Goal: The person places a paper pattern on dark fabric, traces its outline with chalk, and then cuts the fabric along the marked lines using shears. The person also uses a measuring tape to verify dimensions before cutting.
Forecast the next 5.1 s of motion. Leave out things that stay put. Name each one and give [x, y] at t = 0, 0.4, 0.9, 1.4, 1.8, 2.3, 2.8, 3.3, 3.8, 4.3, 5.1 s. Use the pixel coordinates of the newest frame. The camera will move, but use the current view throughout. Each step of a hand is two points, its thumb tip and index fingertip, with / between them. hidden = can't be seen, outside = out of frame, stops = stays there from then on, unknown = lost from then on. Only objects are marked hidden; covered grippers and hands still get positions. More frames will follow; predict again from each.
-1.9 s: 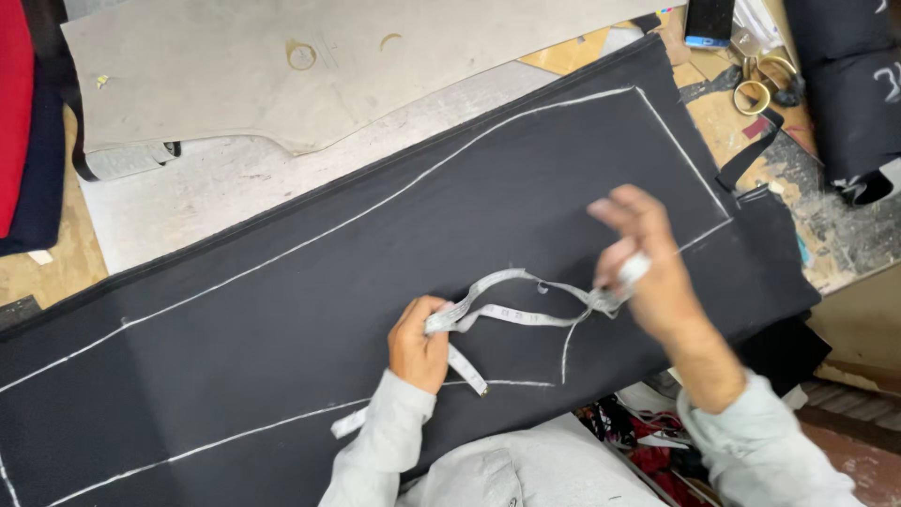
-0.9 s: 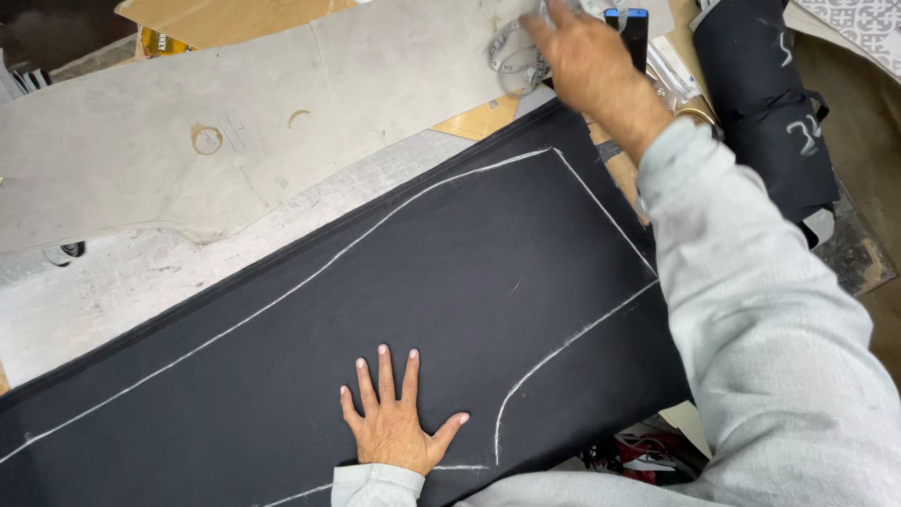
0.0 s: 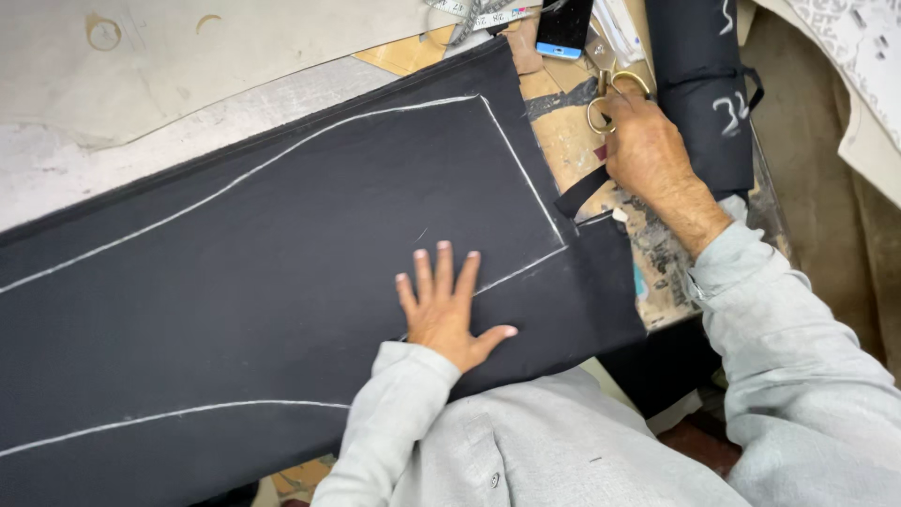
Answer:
brass-handled tailor's shears: [608, 85] [596, 65] [616, 100] [668, 156] [696, 206] [684, 199] [672, 194] [673, 189] [661, 201] [642, 209] [652, 198]
dark chalk-marked fabric: [296, 289] [296, 289] [296, 289] [296, 289] [319, 289] [335, 300] [343, 307] [343, 312] [348, 297] [350, 302] [356, 308]
left hand: [513, 336]/[469, 256] [641, 274]/[611, 192] [592, 264]/[585, 225] [592, 247]/[593, 226] [592, 256]/[597, 239] [601, 261]/[614, 240] [603, 257]/[616, 234] [603, 252]/[615, 235] [606, 258]/[611, 242] [612, 257]/[618, 237] [618, 256]/[622, 239]
right hand: [609, 136]/[603, 105] [591, 110]/[612, 79] [619, 130]/[622, 137] [701, 229]/[691, 219] [758, 248]/[770, 223] [743, 223]/[734, 204] [712, 217]/[718, 199] [713, 213]/[725, 188] [697, 221]/[704, 210] [683, 238]/[707, 204] [698, 222]/[704, 199]

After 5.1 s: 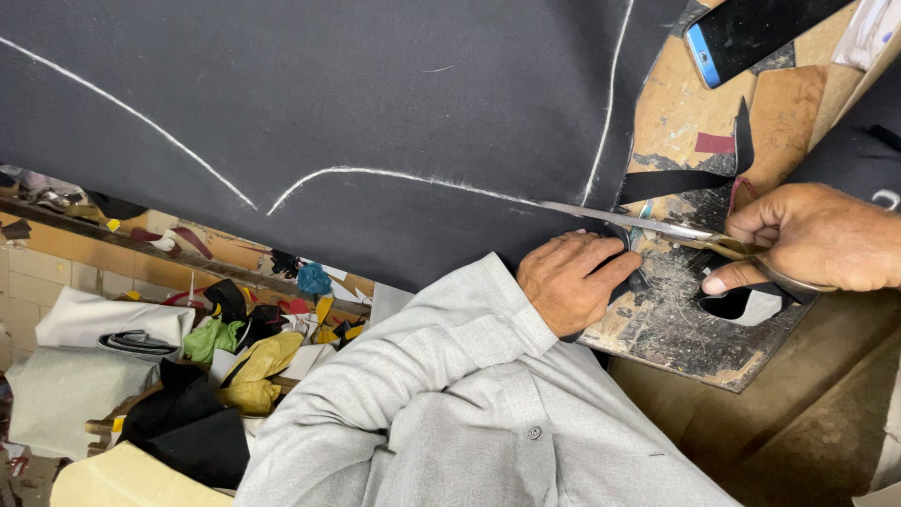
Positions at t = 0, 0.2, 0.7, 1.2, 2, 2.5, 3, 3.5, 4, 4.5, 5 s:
brass-handled tailor's shears: [697, 238] [696, 235] [662, 225] [633, 210] [567, 179] [531, 159] [497, 146] [447, 128] [408, 121] [384, 114] [358, 116]
dark chalk-marked fabric: [331, 113] [333, 111] [345, 104] [366, 107] [404, 91] [410, 87] [404, 75] [399, 65] [398, 56] [389, 48] [372, 47]
left hand: [616, 267]/[635, 255] [619, 270]/[637, 258] [622, 281]/[641, 268] [635, 281]/[649, 273] [649, 255]/[673, 252] [653, 254]/[684, 241] [661, 250]/[693, 238] [662, 250]/[694, 238] [667, 248]/[701, 239] [671, 256]/[704, 245] [670, 259]/[704, 246]
right hand: [713, 294]/[741, 278] [706, 288]/[747, 275] [671, 275]/[731, 261] [644, 258]/[702, 246] [587, 222]/[636, 214] [555, 203]/[601, 189] [521, 186]/[559, 175] [478, 168]/[509, 144] [445, 157]/[470, 112] [430, 149]/[449, 96] [405, 148]/[417, 93]

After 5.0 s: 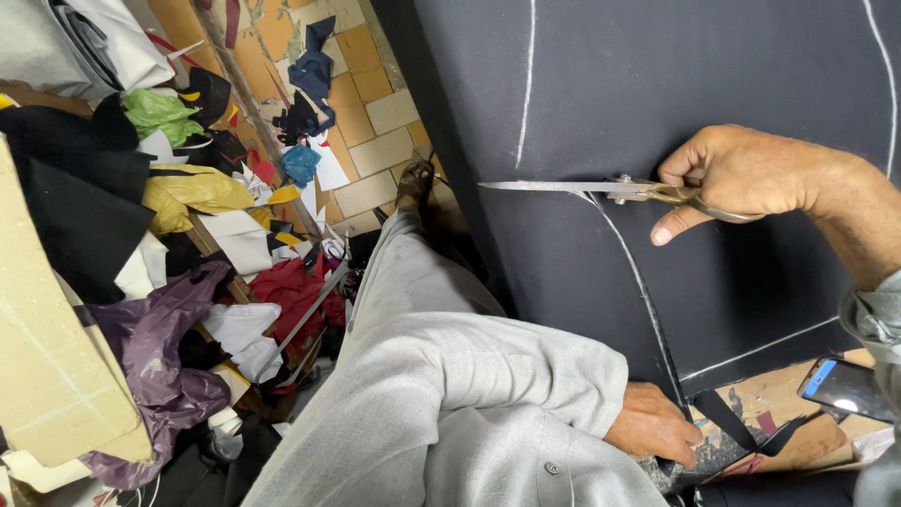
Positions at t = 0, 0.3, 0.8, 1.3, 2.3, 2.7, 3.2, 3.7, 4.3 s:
brass-handled tailor's shears: [622, 189] [622, 186] [622, 186] [619, 184] [525, 311] [504, 286] [505, 261] [505, 270] [516, 247]
dark chalk-marked fabric: [662, 155] [662, 151] [660, 145] [656, 136] [636, 141] [626, 138] [618, 135] [614, 132] [619, 103]
left hand: [655, 457]/[687, 471] [655, 459]/[689, 471] [666, 433]/[711, 454] [615, 264]/[626, 210] [494, 252]/[486, 203] [470, 249]/[499, 211] [460, 252]/[499, 217] [454, 252]/[495, 223] [440, 246]/[486, 229]
right hand: [634, 245]/[682, 227] [633, 242]/[677, 217] [634, 243]/[681, 224] [632, 237]/[678, 224] [507, 356]/[509, 367] [476, 313]/[477, 327] [478, 293]/[476, 310] [477, 303]/[483, 329] [496, 280]/[495, 311]

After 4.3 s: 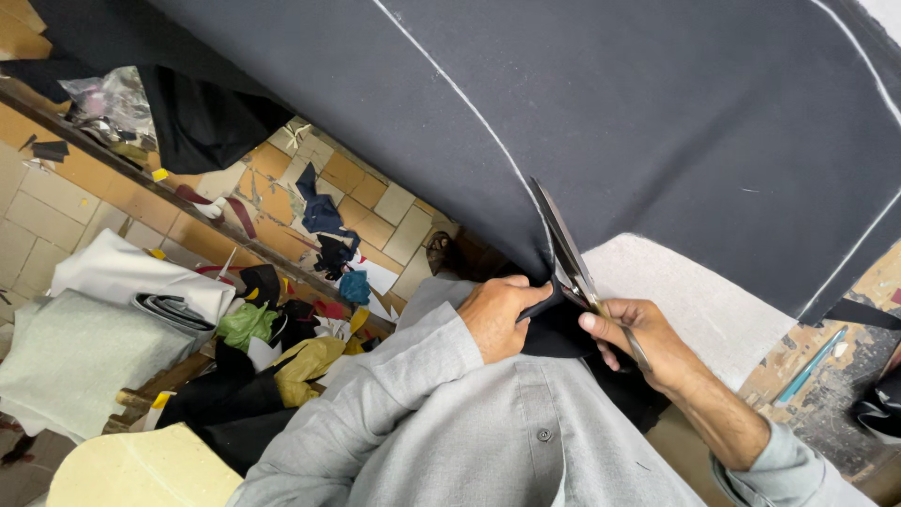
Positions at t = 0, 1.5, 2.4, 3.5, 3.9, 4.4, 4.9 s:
brass-handled tailor's shears: [580, 279] [563, 198] [539, 175] [526, 145] [500, 111] [502, 115] [475, 82]
dark chalk-marked fabric: [591, 127] [569, 89] [519, 79] [488, 50] [464, 21] stops
left hand: [525, 319]/[551, 285] [533, 319]/[562, 286] [465, 187]/[420, 177] [404, 92]/outside [380, 78]/outside [386, 82]/outside [390, 86]/outside
right hand: [582, 316]/[596, 339] [560, 229]/[579, 250] [540, 211]/[561, 228] [530, 190]/[549, 199] [505, 146]/[529, 164] [506, 154]/[528, 164] [478, 126]/[504, 135]

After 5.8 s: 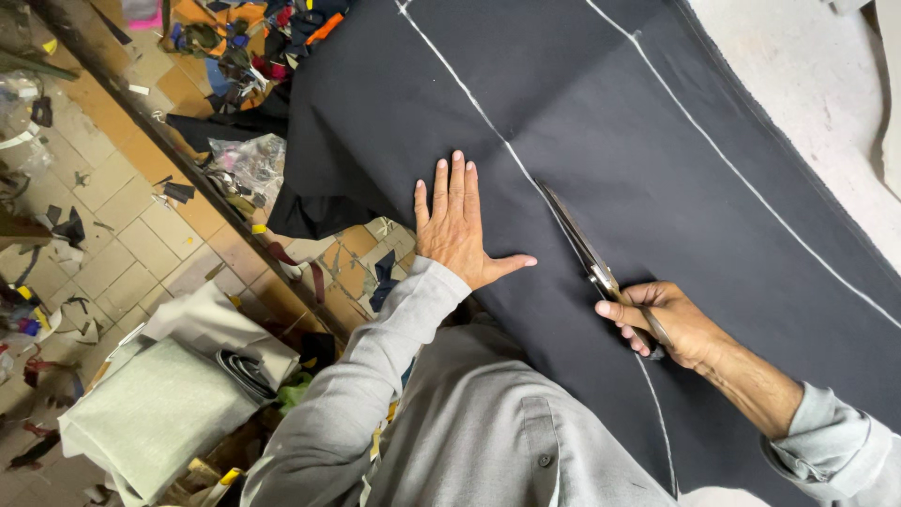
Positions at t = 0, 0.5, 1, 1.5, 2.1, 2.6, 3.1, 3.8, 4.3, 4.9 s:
brass-handled tailor's shears: [601, 276] [584, 240] [567, 210] [555, 184] [537, 156] [530, 142] [507, 114] [493, 98] [489, 93] [514, 126]
dark chalk-marked fabric: [598, 218] [598, 218] [598, 218] [598, 218] [598, 218] [598, 218] [598, 218] [598, 218] [598, 218] [618, 183]
left hand: [533, 264]/[465, 166] [535, 261]/[468, 166] [537, 260]/[469, 165] [540, 257]/[473, 165] [540, 255]/[475, 165] [541, 253]/[478, 166] [541, 253]/[477, 167] [538, 252]/[477, 168] [538, 252]/[477, 167] [560, 390]/[613, 357]
right hand: [601, 305]/[618, 321] [584, 275]/[601, 289] [568, 233]/[582, 252] [561, 204]/[575, 226] [540, 175]/[561, 201] [528, 172]/[552, 189] [506, 140]/[530, 160] [480, 127]/[511, 141] [472, 126]/[499, 133] [504, 156]/[530, 178]

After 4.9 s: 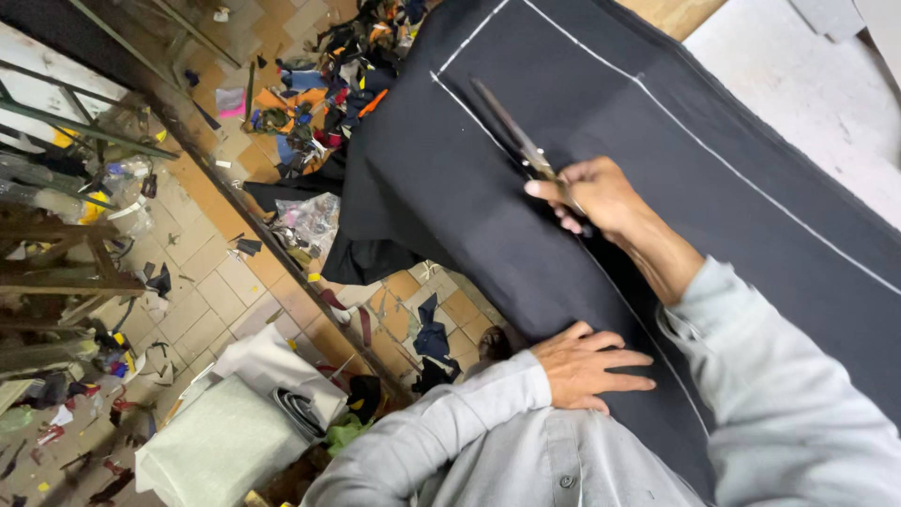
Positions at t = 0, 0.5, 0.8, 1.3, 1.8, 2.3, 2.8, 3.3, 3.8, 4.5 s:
brass-handled tailor's shears: [535, 159] [787, 383] [813, 404] [776, 393] [761, 412] [744, 451] outside outside outside outside
dark chalk-marked fabric: [648, 211] [670, 256] [679, 282] [676, 255] [693, 279] [707, 297] [789, 354] [808, 382] [820, 405] [870, 424]
left hand: [601, 417]/[654, 380] [601, 425]/[613, 430] [578, 426]/[584, 425] [73, 125]/[79, 103] unknown
right hand: [527, 187]/[553, 205] [743, 404]/[742, 420] [782, 416]/[771, 434] [731, 411]/[740, 450] [718, 419]/[733, 448] [693, 449]/[695, 474] outside outside outside outside

